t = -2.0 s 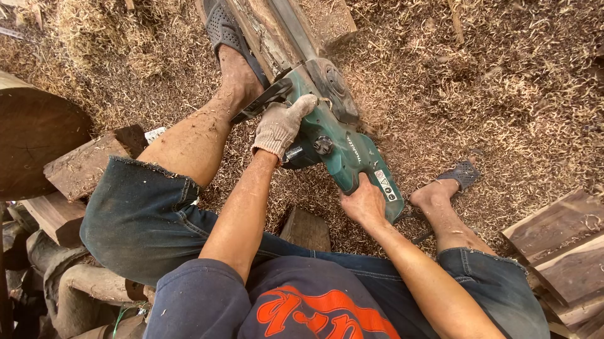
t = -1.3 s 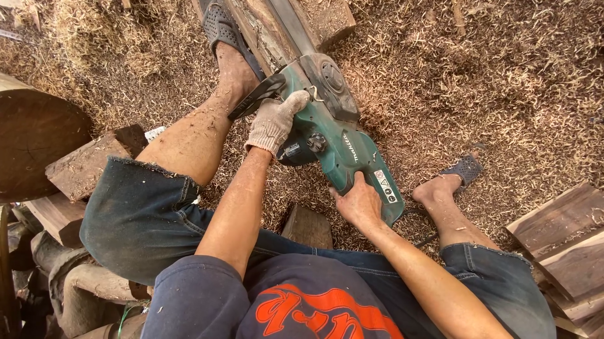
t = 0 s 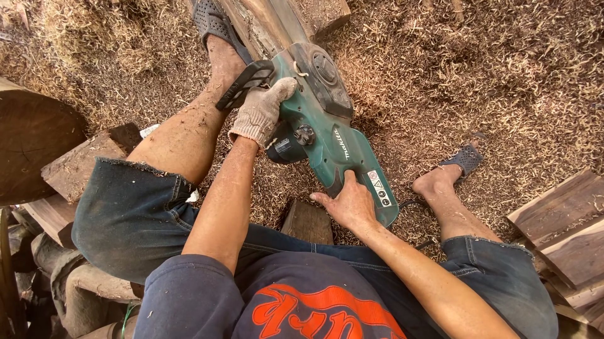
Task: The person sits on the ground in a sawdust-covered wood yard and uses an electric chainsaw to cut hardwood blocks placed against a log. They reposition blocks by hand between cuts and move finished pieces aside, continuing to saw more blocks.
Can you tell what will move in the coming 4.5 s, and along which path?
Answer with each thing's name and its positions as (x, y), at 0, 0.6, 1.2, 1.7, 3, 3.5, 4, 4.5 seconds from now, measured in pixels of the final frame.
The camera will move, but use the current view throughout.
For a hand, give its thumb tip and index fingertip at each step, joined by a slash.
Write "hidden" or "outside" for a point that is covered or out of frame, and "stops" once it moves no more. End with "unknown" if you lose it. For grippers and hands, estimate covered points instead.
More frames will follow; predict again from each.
teal Makita electric chainsaw: (313, 117) (317, 118) (327, 119) (354, 139) (352, 154) stops
brown hardwood block with pale streaks: (259, 24) (259, 24) (259, 24) (259, 24) outside outside outside outside
left hand: (289, 83)/(292, 86) (299, 85)/(286, 111) (312, 92)/(291, 118) (371, 143)/(348, 140) (269, 22)/(241, 39) (290, 3)/(302, 9) (263, 20)/(223, 20) (266, 26)/(238, 21)
right hand: (312, 198)/(342, 185) (328, 187)/(346, 173) (339, 184)/(354, 171) (356, 224)/(374, 217) outside outside (270, 10)/outside (346, 53)/(360, 39)

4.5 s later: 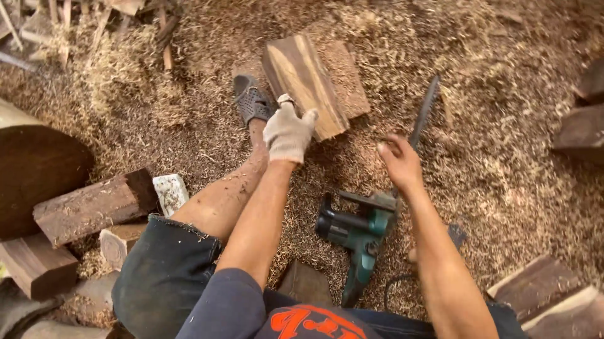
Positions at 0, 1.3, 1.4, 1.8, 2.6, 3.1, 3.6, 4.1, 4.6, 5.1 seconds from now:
teal Makita electric chainsaw: (368, 226) (354, 201) (353, 198) (351, 196) (351, 194) (351, 191) (350, 191) stops
brown hardwood block with pale streaks: (304, 88) (317, 102) stops
left hand: (321, 118)/(293, 107) (380, 207)/(357, 211) (376, 203)/(354, 211) (374, 199)/(347, 212) (366, 189)/(346, 198) (365, 183)/(341, 198) (360, 177)/(334, 193) stops
right hand: (379, 147)/(388, 135) (371, 267)/(388, 251) (368, 262)/(387, 247) (365, 259)/(380, 252) (365, 260)/(380, 254) (363, 261)/(380, 256) (362, 263)/(380, 258) (359, 265)/(381, 258) (364, 256)/(380, 246) (362, 253)/(378, 244)

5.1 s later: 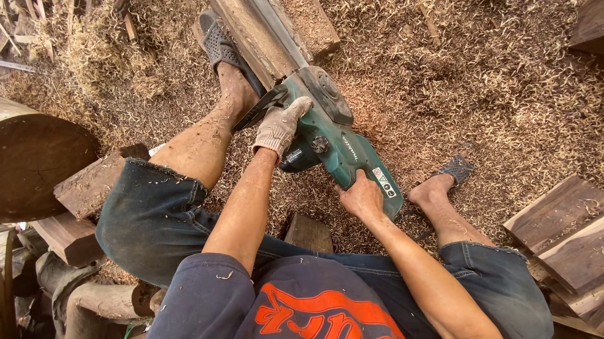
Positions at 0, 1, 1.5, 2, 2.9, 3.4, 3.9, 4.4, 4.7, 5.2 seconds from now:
left hand: (309, 99)/(297, 123) (304, 99)/(298, 103) (304, 93)/(301, 92) (305, 87)/(295, 104) (305, 82)/(306, 93) (309, 87)/(304, 105) (319, 95)/(304, 109) (322, 99)/(299, 116) (327, 102)/(310, 128) (316, 108)/(307, 120)
right hand: (337, 188)/(355, 178) (326, 196)/(356, 184) (327, 196)/(354, 184) (323, 199)/(352, 185) (322, 200)/(352, 187) (328, 194)/(358, 182) (345, 184)/(362, 171) (347, 183)/(363, 170) (351, 182)/(365, 168) (351, 182)/(363, 173)

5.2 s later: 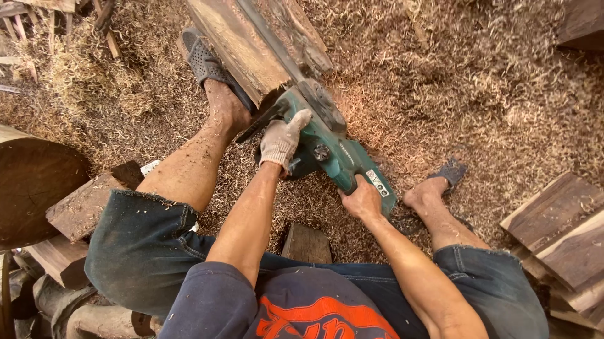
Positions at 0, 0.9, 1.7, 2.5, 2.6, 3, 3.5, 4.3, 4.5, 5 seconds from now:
teal Makita electric chainsaw: (321, 135) (352, 177) (353, 174) (353, 174) (353, 174) (353, 174) (359, 181) (352, 166) (334, 151) (331, 151)
brown hardwood block with pale streaks: (243, 47) (243, 47) (262, 48) (241, 19) (232, 30) (225, 47) (256, 76) stops
thin wood offcut with grey bark: (304, 36) (296, 21) outside hidden hidden hidden hidden hidden hidden hidden
left hand: (302, 121)/(293, 133) (354, 165)/(331, 168) (265, 81)/(262, 97) (266, 30)/(268, 52) (256, 37)/(261, 57) (258, 58)/(245, 80) (374, 186)/(355, 180) (362, 167)/(331, 182) (336, 154)/(323, 168) (326, 149)/(316, 163)
right hand: (341, 192)/(353, 182) (327, 74)/(329, 41) (188, 4)/outside (272, 14)/(294, 11) (267, 26)/(287, 23) (287, 66)/(300, 53) (398, 195)/(415, 177) (364, 243)/(381, 219) (353, 225)/(372, 200) (354, 214)/(368, 201)

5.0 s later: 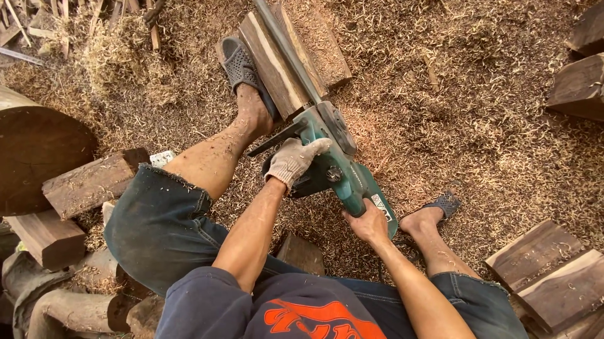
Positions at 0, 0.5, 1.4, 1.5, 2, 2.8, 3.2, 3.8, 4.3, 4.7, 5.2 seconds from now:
teal Makita electric chainsaw: (327, 156) (330, 153) (329, 147) (329, 146) (332, 144) (336, 146) (336, 147) (337, 147) (338, 149) (339, 152) (342, 155)
left hand: (330, 145)/(318, 158) (327, 134)/(327, 142) (326, 123)/(312, 147) (327, 122)/(312, 146) (327, 121)/(314, 141) (325, 122)/(319, 136) (326, 118)/(323, 132) (322, 118)/(319, 135) (327, 125)/(310, 142) (330, 125)/(309, 140) (332, 128)/(315, 132)
right hand: (342, 213)/(356, 204) (343, 213)/(356, 205) (342, 208)/(358, 201) (342, 208)/(358, 202) (341, 207)/(359, 200) (344, 203)/(361, 198) (341, 204)/(361, 199) (340, 203)/(361, 199) (343, 203)/(359, 195) stops

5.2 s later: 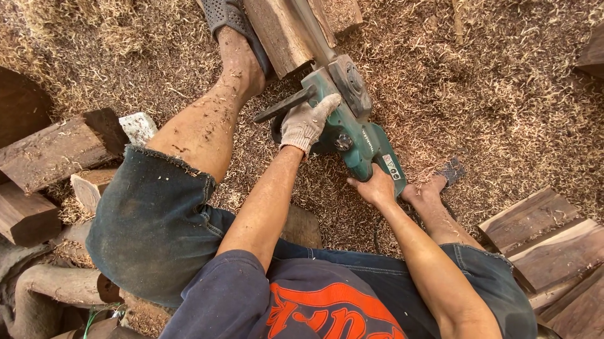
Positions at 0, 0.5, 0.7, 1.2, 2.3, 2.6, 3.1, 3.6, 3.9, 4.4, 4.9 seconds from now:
teal Makita electric chainsaw: (342, 122) (342, 123) (342, 124) (334, 131) (333, 115) (330, 115) (336, 116) (337, 128) (345, 131) (356, 149) (365, 150)
brown hardwood block with pale streaks: (283, 28) (283, 28) (283, 28) (283, 28) (283, 28) (283, 28) (283, 28) (283, 28) (283, 28) (283, 28) outside
left hand: (340, 97)/(316, 99) (342, 101)/(313, 110) (340, 103)/(324, 108) (334, 104)/(331, 110) (313, 89)/(326, 81) (318, 85)/(328, 69) (323, 82)/(312, 93) (342, 104)/(317, 125) (361, 118)/(335, 125) (332, 13)/(260, 0) outside
right hand: (347, 181)/(366, 170) (348, 181)/(367, 170) (347, 182)/(368, 173) (339, 192)/(360, 181) (329, 188)/(355, 180) (326, 187)/(353, 180) (332, 188)/(357, 181) (336, 188)/(356, 177) (340, 197)/(361, 182) (342, 185)/(354, 183) (330, 180)/(335, 165)

